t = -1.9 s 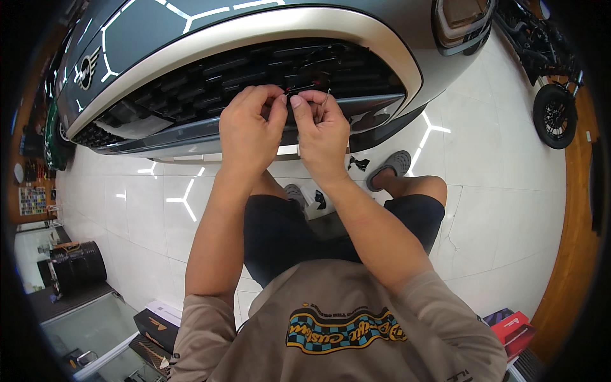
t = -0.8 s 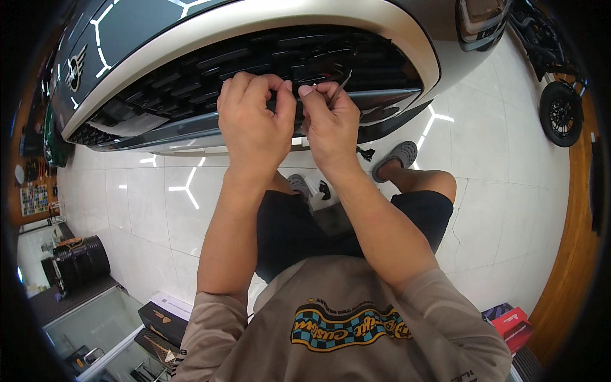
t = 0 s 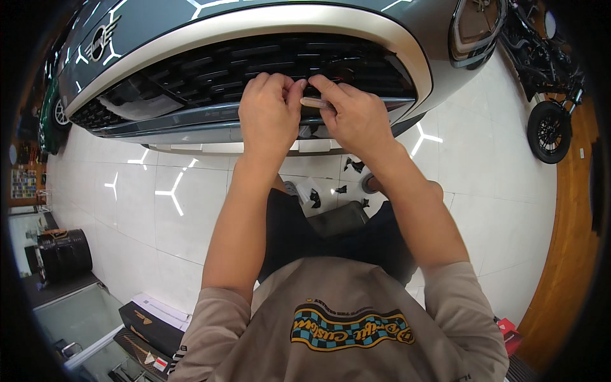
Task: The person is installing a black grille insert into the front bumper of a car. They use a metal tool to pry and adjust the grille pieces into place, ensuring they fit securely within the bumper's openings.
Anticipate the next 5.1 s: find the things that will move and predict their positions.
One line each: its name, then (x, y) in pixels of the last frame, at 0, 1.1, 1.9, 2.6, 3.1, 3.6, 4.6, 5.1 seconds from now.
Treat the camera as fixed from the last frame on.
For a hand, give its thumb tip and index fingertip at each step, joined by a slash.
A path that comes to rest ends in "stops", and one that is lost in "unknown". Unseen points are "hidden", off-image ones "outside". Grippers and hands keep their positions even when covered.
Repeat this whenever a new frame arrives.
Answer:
slim metal utility knife: (318, 103) (333, 106) (362, 137) (398, 118) (380, 177) (387, 192) (353, 90) (393, 134)
left hand: (299, 85)/(289, 87) (304, 107)/(312, 81) (314, 109)/(323, 76) (324, 110)/(333, 73) (318, 107)/(318, 79) (323, 101)/(331, 77) (327, 98)/(329, 77) (338, 99)/(323, 71)
right hand: (326, 104)/(312, 81) (337, 108)/(326, 78) (358, 145)/(356, 112) (380, 126)/(378, 98) (374, 191)/(367, 169) (384, 205)/(377, 184) (349, 98)/(344, 71) (377, 143)/(381, 119)

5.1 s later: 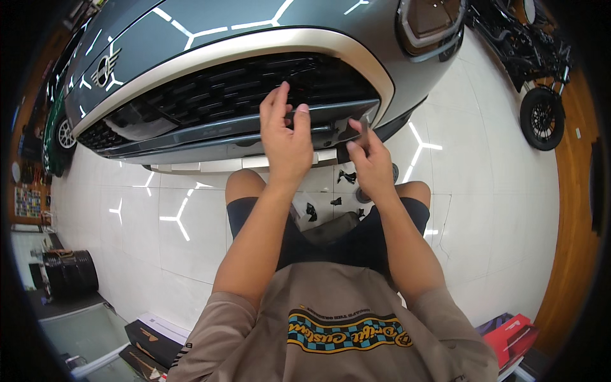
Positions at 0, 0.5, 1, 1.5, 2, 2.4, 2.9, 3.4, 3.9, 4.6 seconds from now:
slim metal utility knife: (365, 136) (336, 86) (342, 55) (348, 69) (353, 88) (334, 110) (318, 115) (300, 110) (313, 97) (308, 63)
left hand: (304, 108)/(289, 85) (290, 95)/(287, 74) (307, 97)/(304, 67) (283, 87)/(284, 76) (295, 84)/(298, 74) (287, 79)/(286, 73) (284, 77)/(282, 71) (283, 77)/(282, 73) (283, 79)/(281, 73) (290, 78)/(291, 73)
right hand: (350, 146)/(352, 123) (330, 88)/(324, 63) (335, 63)/(343, 58) (364, 91)/(350, 71) (365, 116)/(355, 91) (336, 139)/(334, 125) (324, 143)/(318, 120) (302, 137)/(299, 118) (333, 121)/(328, 102) (345, 56)/(319, 48)

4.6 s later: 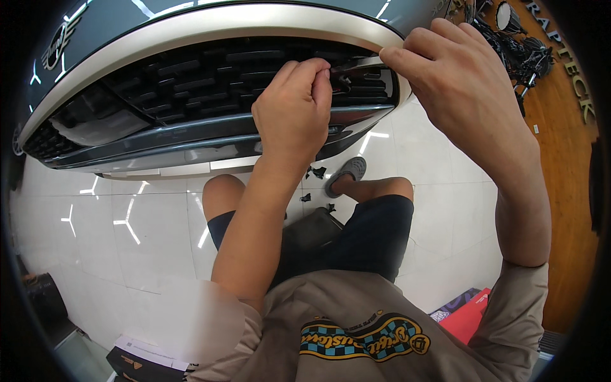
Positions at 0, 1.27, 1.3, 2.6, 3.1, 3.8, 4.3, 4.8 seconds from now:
slim metal utility knife: (368, 63) (363, 63) (364, 63) (370, 59) (370, 67) (405, 91) (328, 123) (325, 127)
left hand: (323, 72)/(323, 67) (321, 70)/(322, 66) (321, 70)/(322, 66) (324, 74)/(325, 69) (330, 70)/(331, 71) (307, 77)/(304, 63) (320, 65)/(307, 66) (320, 68)/(314, 62)
right hand: (414, 68)/(390, 51) (408, 72)/(408, 68) (408, 73)/(409, 68) (413, 76)/(406, 58) (411, 87)/(392, 60) (415, 137)/(411, 111) (325, 153)/(320, 134) (321, 156)/(316, 137)

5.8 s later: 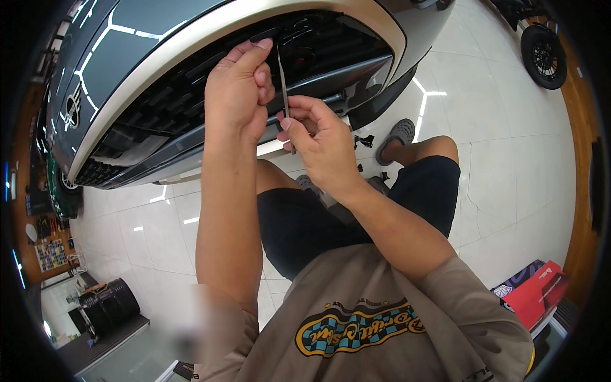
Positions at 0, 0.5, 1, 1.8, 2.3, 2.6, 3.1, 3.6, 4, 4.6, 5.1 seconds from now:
slim metal utility knife: (284, 90) (278, 93) (281, 90) (291, 89) (299, 86) (303, 85) (324, 93) (400, 130) (391, 132) (402, 129) (421, 134)
left hand: (269, 42)/(262, 46) (264, 42)/(258, 46) (264, 41)/(258, 47) (266, 45)/(266, 45) (266, 48)/(266, 50) (271, 50)/(269, 49) (280, 86)/(275, 87) (303, 85)/(291, 60) (297, 85)/(284, 46) (318, 79)/(312, 33) (312, 95)/(290, 43)
right hand: (284, 120)/(284, 104) (280, 122)/(279, 106) (283, 121)/(282, 105) (297, 116)/(295, 99) (308, 112)/(305, 96) (311, 111)/(308, 96) (329, 120)/(328, 103) (399, 154)/(396, 139) (391, 158)/(388, 143) (404, 153)/(399, 139) (423, 155)/(418, 142)

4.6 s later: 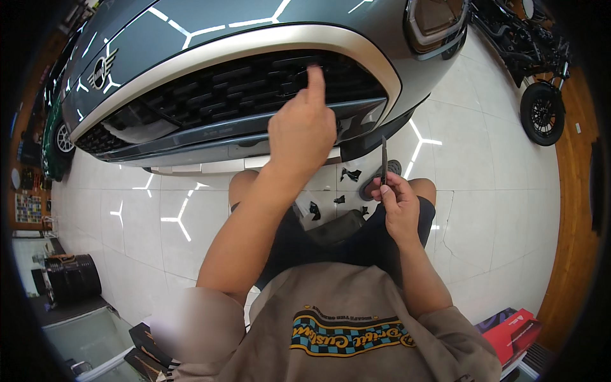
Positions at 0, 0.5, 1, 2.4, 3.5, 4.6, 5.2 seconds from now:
slim metal utility knife: (385, 165) (402, 172) (406, 165) (373, 98) hidden hidden hidden
left hand: (321, 108)/(324, 68) (312, 120)/(305, 73) (359, 110)/(356, 79) (297, 59)/(296, 52) (304, 54)/(295, 49) unknown
right hand: (383, 186)/(381, 174) (400, 191)/(397, 178) (406, 185)/(403, 171) (402, 119)/(398, 106) (366, 66)/(363, 55) (366, 72)/(364, 56) (382, 79)/(371, 61)

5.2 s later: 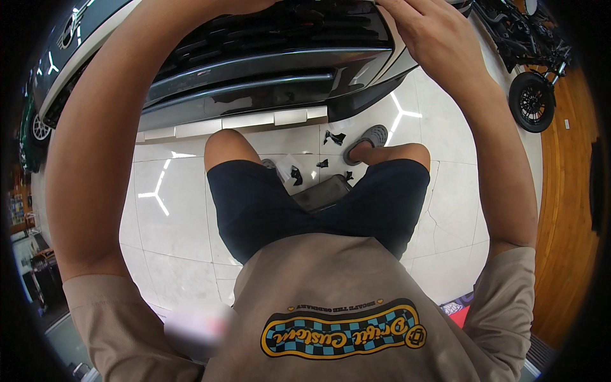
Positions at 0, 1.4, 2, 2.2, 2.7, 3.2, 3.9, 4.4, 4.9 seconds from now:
slim metal utility knife: hidden hidden (368, 10) (365, 12) (370, 23) (398, 74) (370, 144) (360, 140) (351, 144)
left hand: outside outside outside outside outside (369, 24)/(348, 30) (319, 131)/(317, 122) (295, 21)/(295, 6) (275, 39)/(269, 19)
right hand: (395, 20)/outside (393, 18)/outside (398, 34)/(388, 9) (395, 39)/(386, 17) (391, 53)/(388, 32) (401, 98)/(404, 90) (360, 154)/(359, 151) (358, 148)/(358, 148) (349, 152)/(349, 151)

